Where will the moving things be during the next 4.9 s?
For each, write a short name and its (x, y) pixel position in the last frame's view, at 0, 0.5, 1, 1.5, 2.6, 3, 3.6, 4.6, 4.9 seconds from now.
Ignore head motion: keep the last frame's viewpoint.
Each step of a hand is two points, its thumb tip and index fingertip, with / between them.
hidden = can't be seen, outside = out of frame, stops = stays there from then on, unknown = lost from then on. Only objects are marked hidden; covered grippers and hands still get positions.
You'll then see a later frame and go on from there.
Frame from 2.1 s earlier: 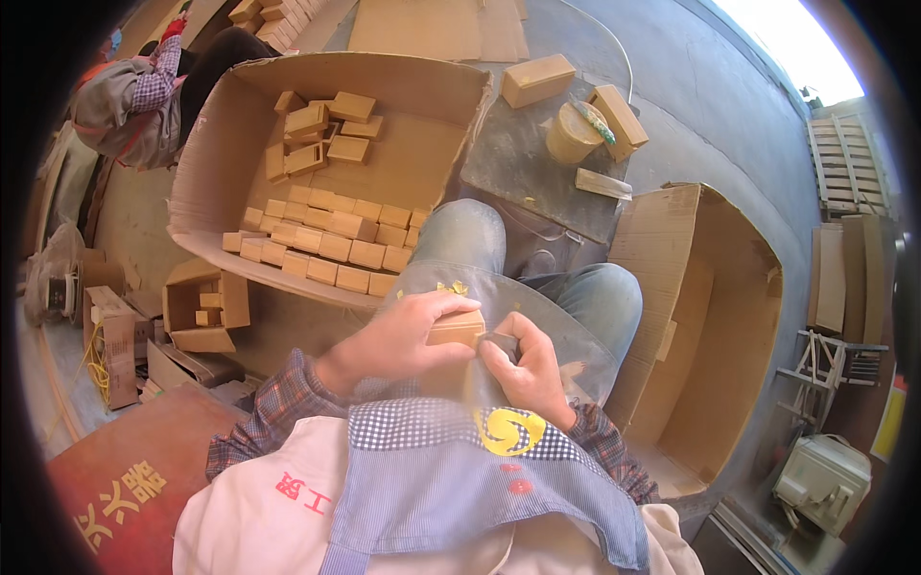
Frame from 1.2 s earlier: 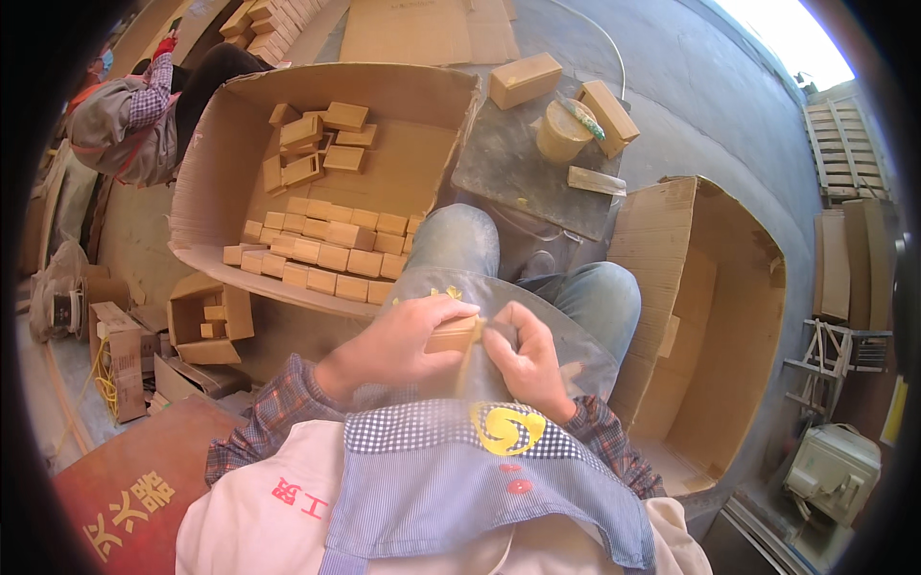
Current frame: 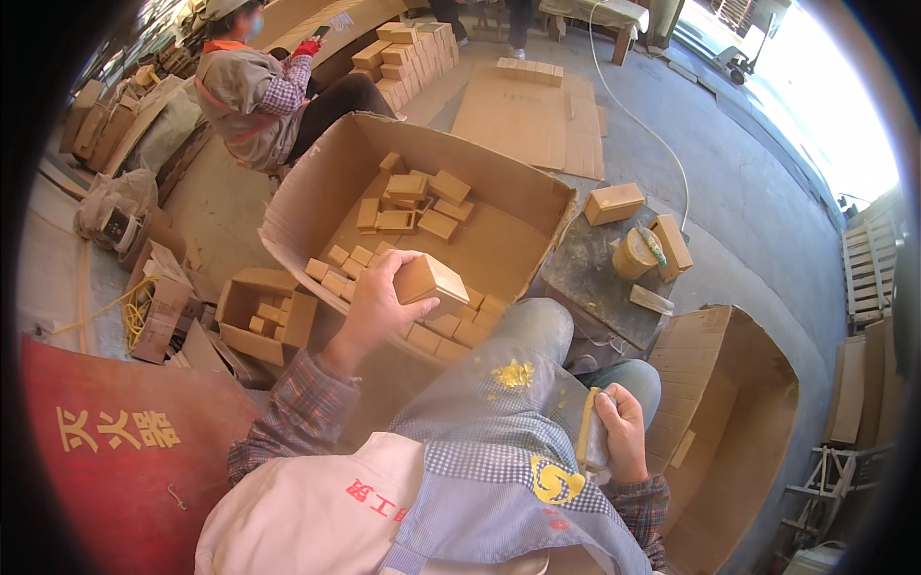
small wooden box: (430, 285) (466, 279) (495, 293) (505, 297) stops
small wooden box: (439, 224) (439, 224) (439, 224) (439, 224) (442, 238) (459, 223) (543, 278) (540, 320) (537, 316)
gray and yellow sanding sponge: (591, 428) (629, 407) (644, 395) (664, 409) (707, 381) (692, 384) (564, 396) (567, 414) (567, 414)
left hand: (432, 300)/(418, 255) (462, 300)/(472, 273) (485, 313)/(492, 302) (511, 315)/(510, 306) (447, 250)/(446, 239) (466, 235)/(449, 229) (529, 245)/(535, 262) (525, 356)/(531, 319) (524, 364)/(530, 323)
right hand: (598, 394)/(599, 410) (637, 373)/(635, 385) (649, 358)/(645, 366) (662, 371)/(655, 379) (694, 362)/(688, 365) (673, 357)/(669, 358) (555, 406)/(566, 377) (649, 256)/(656, 248) (652, 247)/(657, 249)

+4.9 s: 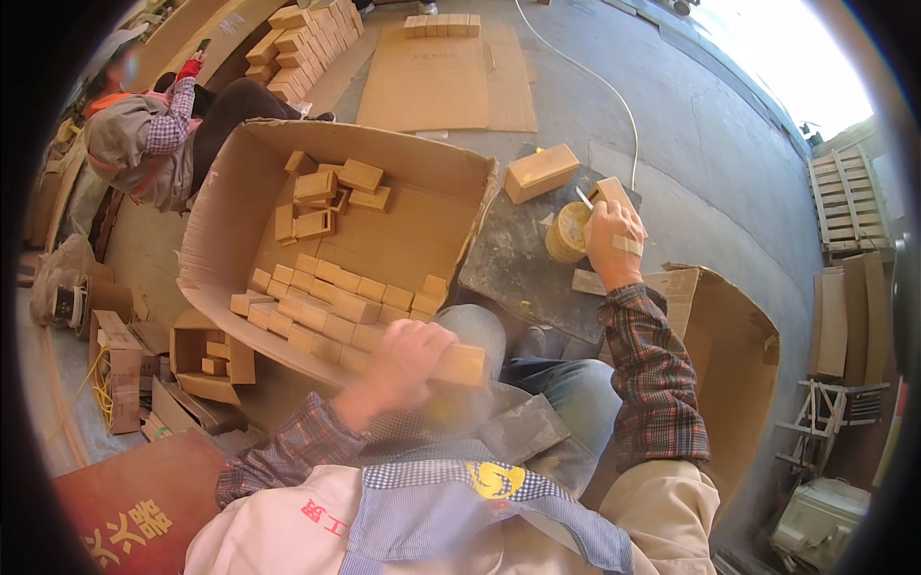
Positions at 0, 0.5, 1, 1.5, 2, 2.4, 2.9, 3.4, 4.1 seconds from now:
green-handled putty knife: (589, 204) (520, 363) (506, 372) (524, 379) stops
left hand: (453, 388)/(450, 345) (456, 387)/(453, 343) (454, 382)/(454, 345) (437, 376)/(457, 347) (437, 364)/(460, 348) stops
right hand: (595, 217)/(602, 218) (527, 368)/(519, 349) (509, 377)/(502, 362) (515, 386)/(509, 371) (521, 393)/(502, 375) (516, 390)/(502, 379) (523, 391)/(503, 378) (522, 387)/(505, 377) (524, 395)/(507, 384)

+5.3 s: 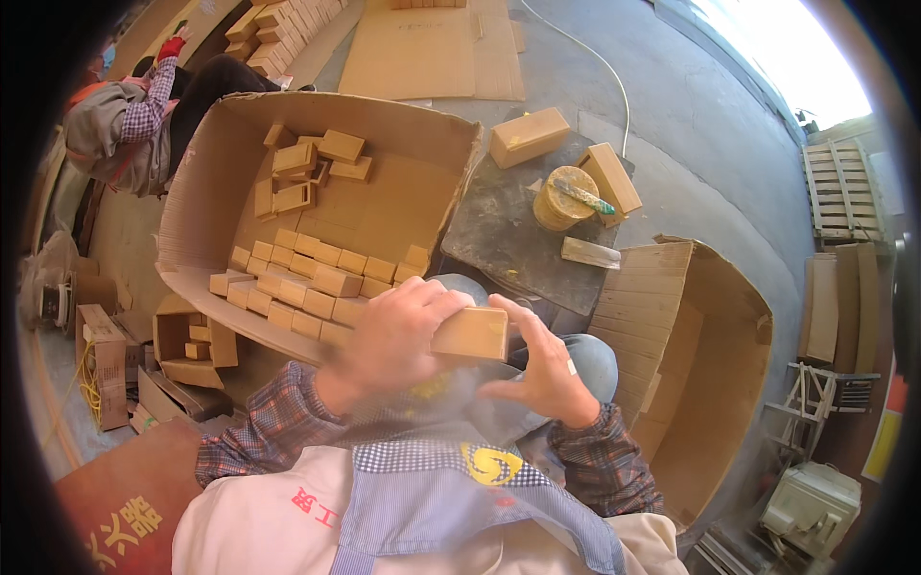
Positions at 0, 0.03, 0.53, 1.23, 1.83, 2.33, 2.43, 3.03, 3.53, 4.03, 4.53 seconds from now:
small wooden box: (463, 332) (469, 339) (500, 361) (496, 365) (462, 367) (443, 350) (447, 349) (442, 352) (449, 350) (448, 358) (448, 372)
gray and yellow sanding sponge: (499, 412) (499, 412) (499, 412) (499, 412) (499, 412) (526, 353) (498, 368) (471, 341) (479, 344) (489, 370) (522, 376)
left hand: (465, 364)/(466, 311) (471, 368)/(472, 314) (490, 381)/(482, 372) (419, 349)/(413, 351) (454, 407)/(452, 343) (436, 380)/(419, 337) (437, 380)/(421, 341) (435, 378)/(431, 342) (449, 383)/(436, 338) (444, 388)/(437, 343) (430, 395)/(440, 350)
right hand: (485, 369)/(507, 292) (476, 379)/(498, 307) (499, 383)/(531, 352) (503, 391)/(536, 354) (482, 408)/(491, 338) (527, 379)/(537, 360) (497, 387)/(508, 371) (460, 347)/(482, 332) (473, 328)/(496, 335) (472, 326)/(484, 339) (495, 337)/(513, 337)

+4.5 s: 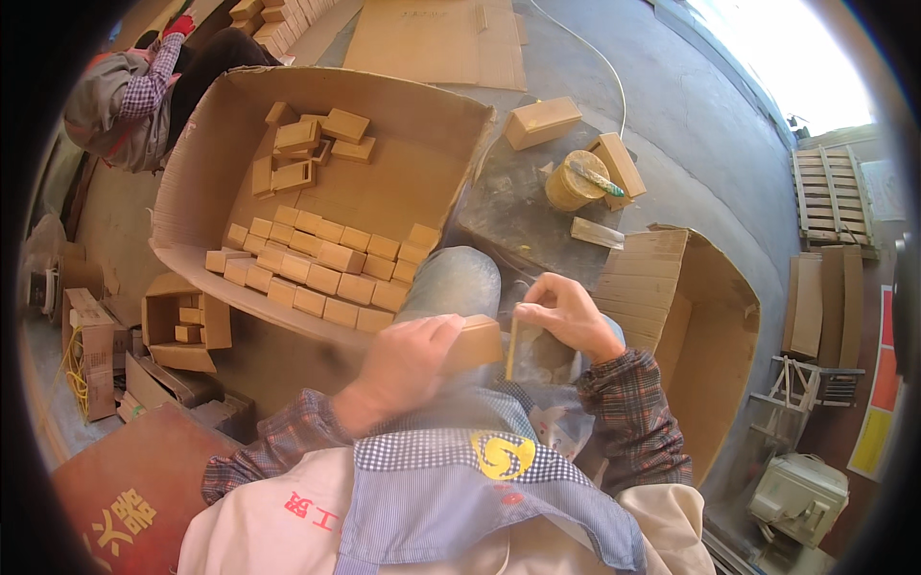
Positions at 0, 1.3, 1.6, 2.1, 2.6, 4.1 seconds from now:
small wooden box: (466, 342) (446, 361) (460, 364) (451, 363) (483, 351) (463, 283)
gray and yellow sanding sponge: (535, 348) (489, 347) (515, 352) (499, 350) (540, 351) (541, 385)
left hand: (447, 366)/(460, 320) (429, 371)/(465, 339) (432, 371)/(467, 342) (428, 370)/(462, 342) (447, 365)/(485, 370) (413, 270)/(453, 256)
right hand: (511, 308)/(527, 310) (478, 361)/(476, 345) (506, 365)/(504, 346) (490, 365)/(488, 343) (519, 351)/(521, 327) (457, 348)/(491, 301)

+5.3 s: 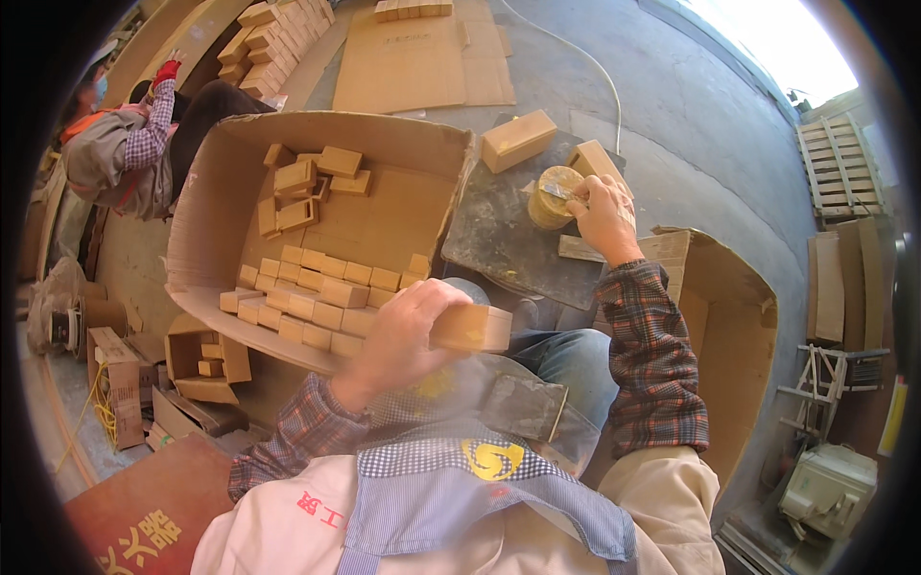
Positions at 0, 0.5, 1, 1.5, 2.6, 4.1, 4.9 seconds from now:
small wooden box: (463, 326) (447, 351) (446, 368) (444, 392) (436, 350) (458, 348) (455, 350)
green-handled putty knife: (573, 197) (525, 348) (498, 389) (513, 378) (575, 197) stops
left hand: (466, 347)/(465, 303) (452, 372)/(451, 327) (450, 391)/(449, 342) (441, 416)/(458, 365) (437, 371)/(443, 330) (462, 365)/(457, 336) (460, 356)/(457, 346)
right hand: (571, 205)/(581, 192) (516, 350)/(519, 333) (503, 389)/(490, 377) (516, 391)/(500, 379) (549, 272)/(569, 267) (485, 358)/(498, 347) (486, 357)/(498, 359)

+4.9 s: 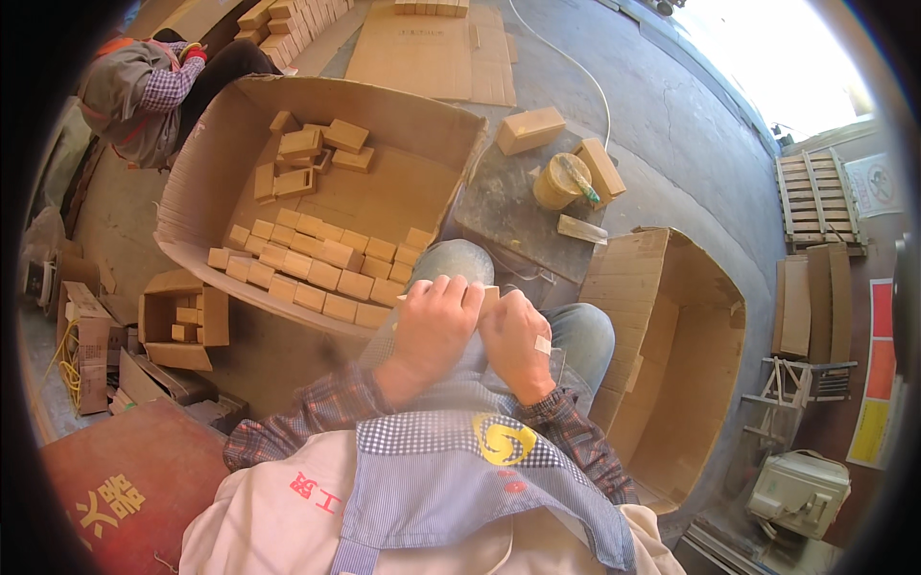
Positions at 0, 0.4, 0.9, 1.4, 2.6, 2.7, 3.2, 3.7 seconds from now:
small wooden box: (468, 300) (405, 258) (451, 321) (450, 320) (447, 318) (447, 318) (447, 326) (468, 300)
gray and yellow sanding sponge: hidden hidden (511, 370) (511, 369) (517, 358) (527, 340) (491, 316) (508, 340)
left hand: (471, 308)/(471, 295) (414, 281)/(398, 234) (455, 340)/(460, 298) (455, 341)/(456, 298) (460, 341)/(451, 298) (460, 341)/(451, 300) (462, 344)/(452, 302) (471, 336)/(456, 265)
right hand: (493, 313)/(506, 314) (441, 348)/(446, 337) (500, 385)/(515, 359) (500, 390)/(519, 362) (512, 364)/(504, 348) (509, 336)/(509, 322) (465, 322)/(476, 321) (462, 352)/(478, 299)

